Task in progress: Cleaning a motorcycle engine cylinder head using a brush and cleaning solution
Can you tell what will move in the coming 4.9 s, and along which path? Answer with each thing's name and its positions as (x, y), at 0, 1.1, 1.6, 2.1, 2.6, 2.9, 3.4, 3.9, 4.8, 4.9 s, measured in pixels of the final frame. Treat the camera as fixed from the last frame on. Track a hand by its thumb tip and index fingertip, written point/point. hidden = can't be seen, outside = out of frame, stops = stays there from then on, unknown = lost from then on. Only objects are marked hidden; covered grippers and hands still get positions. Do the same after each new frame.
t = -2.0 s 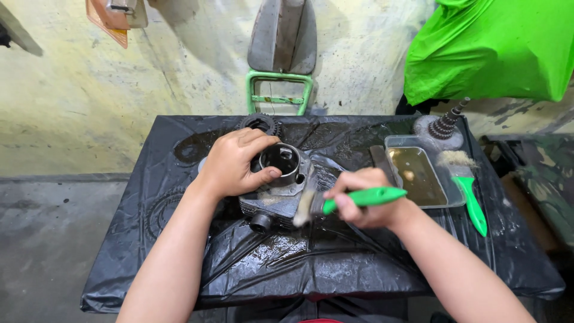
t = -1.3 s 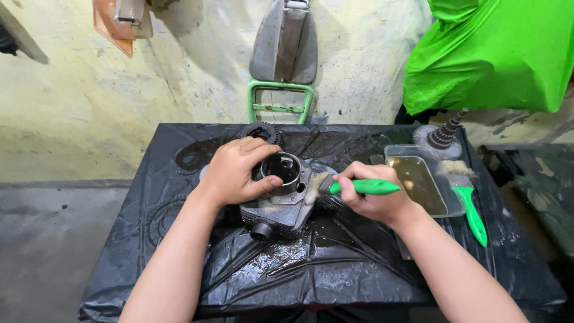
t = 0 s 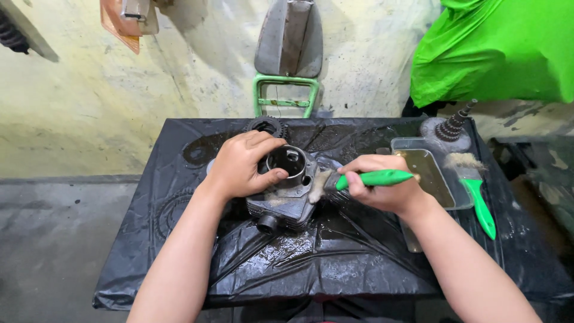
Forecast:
green-handled paintbrush: (357, 180) (356, 196) (354, 206) (356, 214) (355, 167) (352, 209) (355, 192) (355, 193) (356, 183) (357, 186)
right hand: (348, 173)/(342, 176) (338, 192)/(337, 196) (337, 202)/(336, 204) (341, 209)/(343, 211) (344, 161)/(351, 155) (340, 211)/(340, 207) (340, 188)/(345, 187) (342, 191)/(342, 188) (346, 176)/(340, 180) (345, 180)/(341, 182)

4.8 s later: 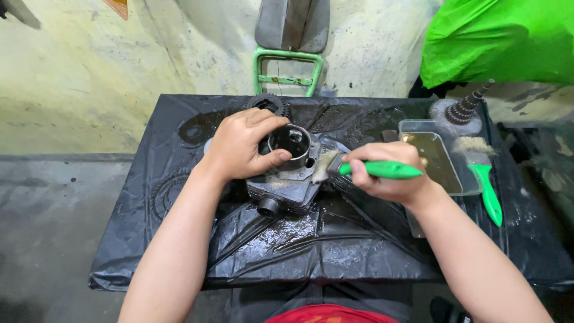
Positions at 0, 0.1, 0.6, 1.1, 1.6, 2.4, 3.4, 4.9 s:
green-handled paintbrush: (362, 168) (363, 171) (362, 173) (362, 171) (363, 177) (362, 178) (363, 167) (452, 100)
right hand: (353, 161)/(346, 164) (351, 164)/(346, 167) (352, 167)/(347, 169) (351, 165)/(345, 167) (350, 170)/(342, 173) (347, 171)/(338, 173) (351, 159)/(341, 161) (446, 87)/(469, 103)

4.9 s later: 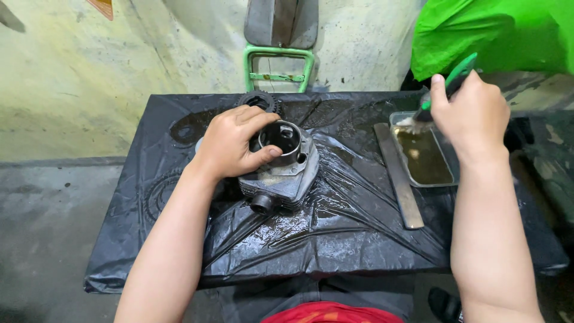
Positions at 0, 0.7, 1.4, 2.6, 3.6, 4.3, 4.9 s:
green-handled paintbrush: (443, 92) (441, 97) (430, 95) (406, 95) (349, 189) (351, 173) (354, 194)
right hand: (436, 78)/(460, 94) (438, 85)/(464, 101) (420, 87)/(446, 106) (403, 87)/(408, 91) (349, 190)/(341, 188) (350, 169)/(346, 170) (346, 193)/(353, 199)

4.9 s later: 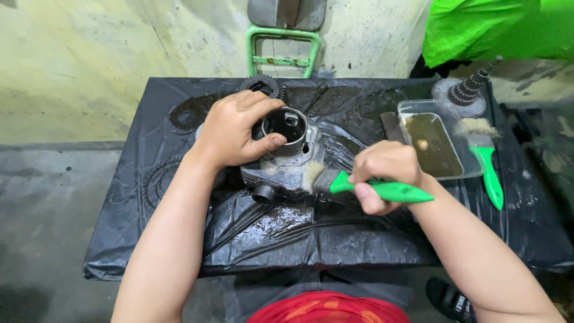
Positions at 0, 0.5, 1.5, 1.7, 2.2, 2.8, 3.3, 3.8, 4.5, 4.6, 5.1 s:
green-handled paintbrush: (361, 186) (359, 174) (364, 144) (362, 135) (369, 143) (360, 160) (358, 162) (358, 158) (357, 153) (364, 126) (365, 137)
right hand: (352, 185)/(358, 191) (354, 168)/(356, 167) (357, 138)/(365, 124) (357, 133)/(366, 119) (362, 139)/(372, 126) (359, 159)/(354, 153) (365, 147)/(361, 144) (363, 147)/(360, 141) (360, 154)/(358, 143) (367, 127)/(365, 120) (368, 131)/(364, 126)

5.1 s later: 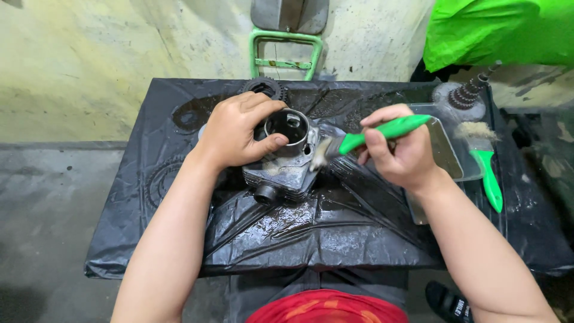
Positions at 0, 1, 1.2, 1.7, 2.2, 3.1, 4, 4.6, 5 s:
green-handled paintbrush: (366, 138) (362, 144) (361, 186) (369, 159) (361, 157) (356, 181) (360, 191) (335, 193) (364, 168)
right hand: (368, 132)/(365, 127) (366, 151)/(362, 139) (366, 205)/(354, 184) (375, 150)/(365, 154) (367, 142)/(358, 153) (345, 170)/(350, 181) (358, 190)/(354, 193) (336, 187)/(332, 192) (360, 159)/(355, 162)

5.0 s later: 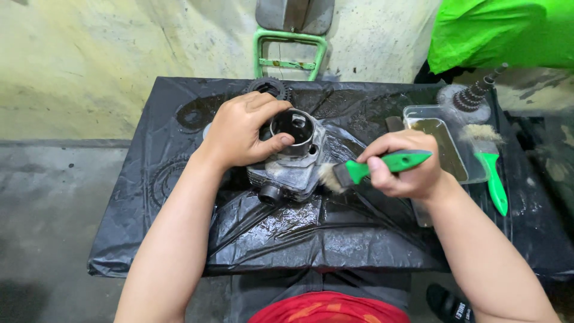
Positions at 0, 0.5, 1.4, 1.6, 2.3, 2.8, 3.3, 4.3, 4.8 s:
green-handled paintbrush: (370, 169) (369, 164) (378, 159) (368, 163) (366, 167) (367, 161) (372, 161) (375, 162) (374, 174)
right hand: (366, 159)/(360, 163) (353, 161)/(360, 166) (370, 158)/(371, 156) (361, 169)/(362, 168) (363, 157)/(365, 168) (365, 151)/(365, 161) (369, 152)/(360, 159) (368, 148)/(371, 166) (367, 164)/(368, 177)

